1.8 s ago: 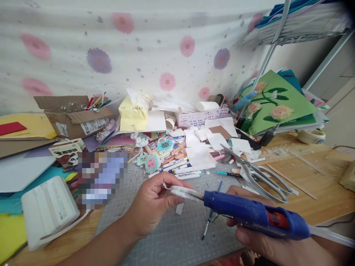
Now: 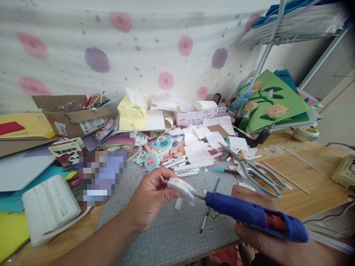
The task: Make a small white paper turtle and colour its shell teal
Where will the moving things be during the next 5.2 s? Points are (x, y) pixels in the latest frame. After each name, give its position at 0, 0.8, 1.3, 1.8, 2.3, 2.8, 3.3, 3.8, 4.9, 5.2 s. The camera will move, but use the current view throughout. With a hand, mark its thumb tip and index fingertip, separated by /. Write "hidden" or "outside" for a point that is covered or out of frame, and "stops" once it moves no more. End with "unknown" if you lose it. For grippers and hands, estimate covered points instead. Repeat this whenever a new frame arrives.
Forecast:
blue hot glue gun: (252, 215) (299, 159) (289, 161) (293, 168) stops
white paper turtle: (181, 188) (174, 178) (173, 176) (174, 177) (177, 180) (179, 186) (180, 189) (185, 202) (182, 213) (181, 199)
small white paper strip: (205, 195) (205, 195) (205, 195) (205, 195) (205, 195) (205, 195) (203, 189) (195, 182) (192, 199) (187, 183)
left hand: (183, 192)/(178, 184) (172, 175)/(170, 166) (175, 171)/(174, 162) (175, 173)/(173, 168) (177, 179)/(174, 173) (179, 183)/(178, 177) (180, 187)/(179, 181) (185, 196)/(187, 189) (183, 205)/(187, 199) (181, 197)/(180, 187)
right hand: (235, 230)/(245, 236) (289, 167)/(290, 167) (294, 162)/(292, 159) (209, 193)/(202, 195) (209, 192)/(205, 194) (209, 184)/(204, 188) (209, 184)/(208, 188) (205, 184)/(200, 188) (207, 208)/(194, 209) (218, 186)/(207, 187)

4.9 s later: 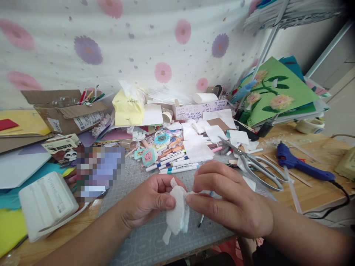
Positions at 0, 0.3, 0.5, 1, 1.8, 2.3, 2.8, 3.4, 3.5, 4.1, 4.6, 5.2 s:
white paper turtle: (177, 210) (177, 195) (179, 189) (173, 176) (172, 174) (175, 180) (177, 183) (177, 181) (176, 185) (179, 188) (179, 191) (178, 196)
blue paintbrush: (204, 213) (204, 213) (204, 213) (204, 213) (220, 184) (229, 168) (232, 174) (233, 172) (231, 173) (232, 167) (244, 164) (209, 189)
small white paper strip: (187, 195) (184, 178) (181, 174) (172, 164) (171, 164) (176, 171) (177, 171) (178, 173) (178, 173) (180, 175) (178, 174) (183, 181)
left hand: (178, 201)/(183, 195) (176, 193)/(176, 183) (178, 191)/(173, 179) (171, 176)/(165, 171) (172, 174)/(165, 171) (177, 182)/(169, 177) (177, 184)/(169, 178) (179, 184)/(171, 179) (178, 184)/(172, 176) (180, 186)/(174, 179) (178, 183)/(174, 179) (183, 193)/(180, 188)
right hand: (203, 205)/(189, 206) (217, 181)/(205, 182) (212, 190)/(215, 194) (214, 192)/(217, 195) (227, 200)/(224, 206) (204, 176)/(203, 172) (200, 180)/(197, 178) (196, 177)/(196, 180) (195, 177)/(196, 181) (197, 174)/(199, 177) (203, 171)/(205, 176) (185, 185)/(187, 179)

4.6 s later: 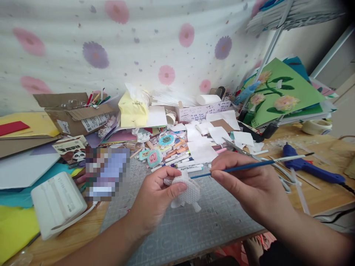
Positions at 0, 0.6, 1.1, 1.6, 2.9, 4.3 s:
white paper turtle: (186, 191) (186, 196) (184, 190) (163, 159) (184, 185) (179, 181)
blue paintbrush: (252, 165) (216, 190) (234, 175) (197, 208) (242, 185) (238, 174)
small white paper strip: (185, 175) (190, 182) (184, 175) hidden (182, 174) (167, 170)
small white paper strip: hidden hidden hidden (182, 202) (196, 190) (186, 167)
left hand: (186, 184)/(180, 180) (190, 194)/(187, 188) (182, 177)/(178, 174) (166, 157)/(161, 152) (187, 187)/(180, 177) (180, 181)/(177, 171)
right hand: (211, 171)/(213, 177) (192, 185)/(194, 179) (206, 163)/(198, 160) (188, 200)/(183, 205) (198, 188)/(206, 186) (208, 175)/(207, 172)

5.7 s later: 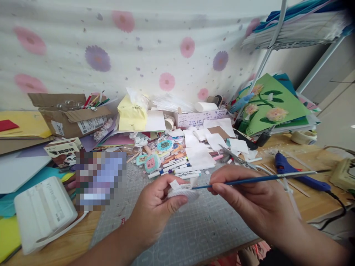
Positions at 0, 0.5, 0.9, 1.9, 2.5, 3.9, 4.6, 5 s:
white paper turtle: (183, 194) (183, 198) (181, 195) (176, 200) (184, 204) (185, 197) (179, 186) (180, 182)
blue paintbrush: (255, 179) (258, 176) (257, 176) (205, 175) (203, 180) (214, 166) (220, 180) (220, 180)
small white paper strip: (174, 185) (176, 186) (172, 182) (175, 187) (184, 185) (195, 185) (190, 194) (193, 190)
small white paper strip: (194, 182) (193, 184) (188, 182) (188, 199) (199, 194) hidden (178, 203) (181, 202)
left hand: (188, 196)/(185, 189) (189, 200)/(186, 191) (185, 194)/(181, 186) (186, 203)/(183, 198) (191, 200)/(182, 192) (186, 192)/(184, 190) (177, 174)/(178, 181) (177, 173)/(179, 180)
right hand: (215, 186)/(212, 189) (214, 185)/(214, 190) (215, 184)/(215, 190) (190, 192)/(197, 197) (192, 210)/(197, 199) (201, 179)/(203, 179) unknown

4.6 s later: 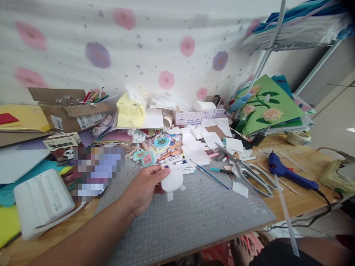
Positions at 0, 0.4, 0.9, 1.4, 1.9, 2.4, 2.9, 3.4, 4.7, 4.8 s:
white paper turtle: (172, 180) (173, 176) (170, 172) (166, 178) (172, 184) (172, 185) (173, 190) (172, 190) (169, 193) (167, 193)
blue paintbrush: (211, 176) (211, 176) (207, 174) (262, 166) (244, 178) (249, 181) (245, 182) (236, 174) (195, 170) (197, 166)
small white paper strip: (183, 188) (185, 184) (172, 177) (158, 169) (160, 176) (161, 180) (164, 183) (166, 179) stops
small white paper strip: (170, 196) (173, 194) (171, 188) (175, 168) (179, 175) (179, 177) (180, 178) (180, 180) (181, 187) (179, 186)
left hand: (171, 169)/(172, 176) (171, 168)/(172, 174) (172, 174)/(170, 164) (175, 183)/(166, 172) (180, 190)/(168, 180) (183, 191)/(170, 184) (183, 194)/(172, 187) (182, 191)/(176, 183) (179, 192)/(175, 189) (177, 191)/(174, 187)

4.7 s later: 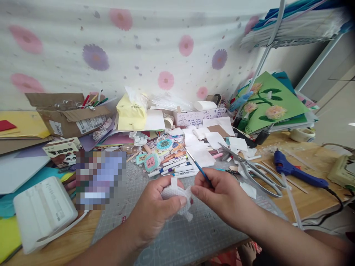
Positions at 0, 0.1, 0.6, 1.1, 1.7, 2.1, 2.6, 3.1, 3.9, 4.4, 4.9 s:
white paper turtle: (177, 199) (175, 199) (177, 202) (183, 203) (195, 193) (190, 210) (192, 218) (192, 194) (194, 207) (187, 218) (187, 218)
blue paintbrush: (202, 173) (205, 169) (202, 174) (202, 180) (216, 179) (208, 178) (208, 178) (225, 167) (242, 174) (230, 211) (250, 227)
small white paper strip: (174, 182) (172, 183) (175, 184) (187, 188) (191, 191) (194, 193) (198, 195) (201, 181) (205, 198) (199, 213) (199, 213)
small white paper strip: (189, 192) (187, 191) (190, 195) hidden hidden hidden hidden (204, 203) (202, 219) (200, 223) (198, 228)
left hand: (187, 197)/(182, 194) (185, 197)/(181, 192) (187, 200)/(183, 196) (192, 205)/(184, 190) (191, 190)/(188, 186) (193, 202)/(190, 198) (197, 210)/(190, 199) (189, 190)/(187, 190) (191, 189)/(189, 195) (216, 248)/(211, 248) outside
right hand: (191, 190)/(200, 196) (193, 185)/(202, 191) (192, 192)/(200, 198) (190, 202)/(195, 198) (205, 189)/(207, 188) (199, 193)/(201, 197) (198, 205)/(195, 185) (219, 178)/(214, 173) (238, 164)/(230, 180) (217, 218)/(219, 242) (232, 245)/outside

